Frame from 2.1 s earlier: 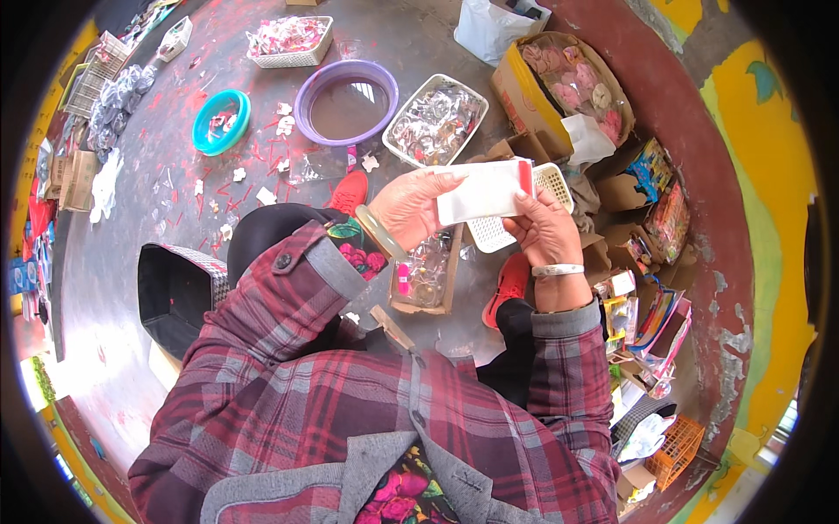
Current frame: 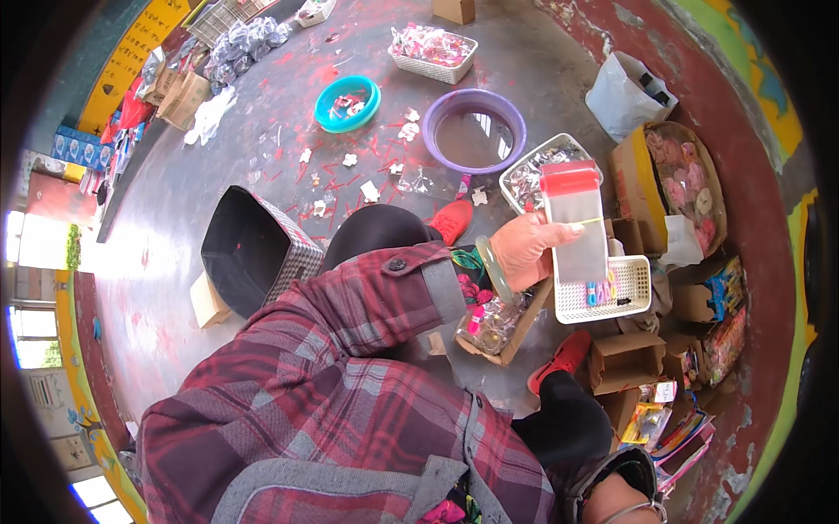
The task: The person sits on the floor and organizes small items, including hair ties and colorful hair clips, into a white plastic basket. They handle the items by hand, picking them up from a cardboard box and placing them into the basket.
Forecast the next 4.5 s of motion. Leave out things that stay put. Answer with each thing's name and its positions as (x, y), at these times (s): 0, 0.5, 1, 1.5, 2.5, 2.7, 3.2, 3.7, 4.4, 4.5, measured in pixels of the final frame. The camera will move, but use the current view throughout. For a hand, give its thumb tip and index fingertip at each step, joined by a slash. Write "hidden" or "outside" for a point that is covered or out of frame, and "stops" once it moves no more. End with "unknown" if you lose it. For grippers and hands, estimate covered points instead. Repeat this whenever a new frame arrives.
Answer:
stack of clear red-topped plastic bags: (574, 220) (575, 241) (568, 243) (570, 247) (565, 227) (554, 192) (554, 183) (551, 185) (545, 180) (543, 178)
left hand: (577, 227)/(591, 215) (576, 235)/(598, 233) (562, 203)/(596, 235) (550, 189)/(599, 229) (538, 173)/(593, 205) (517, 142)/(581, 165) (506, 138)/(572, 157) (508, 138)/(569, 155) (498, 138)/(562, 156) (494, 137)/(559, 154)

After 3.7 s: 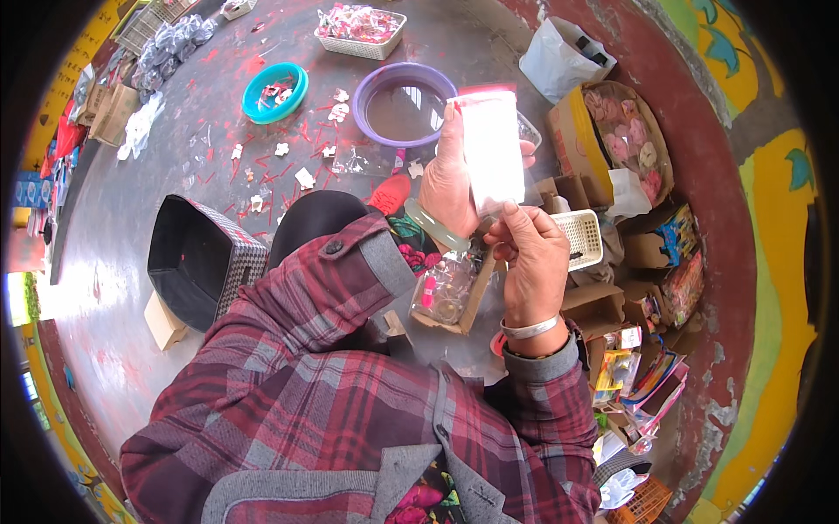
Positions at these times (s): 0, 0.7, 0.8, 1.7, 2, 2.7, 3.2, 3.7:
stack of clear red-topped plastic bags: (492, 149) (485, 145) (483, 143) (459, 125) (467, 133) (571, 238) (535, 246) (538, 250)
single clear red-topped plastic bag: hidden (502, 189) (502, 194) (532, 216) (546, 241) hidden hidden (535, 251)
left hand: (443, 106)/(509, 118) (433, 107)/(501, 120) (428, 106)/(498, 117) (410, 84)/(473, 92) (437, 96)/(487, 107) (488, 154)/(509, 174) (494, 166)/(512, 182) (514, 205)/(525, 208)
right hand: (513, 205)/(505, 215) (506, 209)/(497, 210) (505, 210)/(496, 212) (554, 208)/(552, 200) (569, 209)/(552, 213) (575, 248)/(581, 256) (531, 258)/(534, 262) (569, 222)/(558, 230)

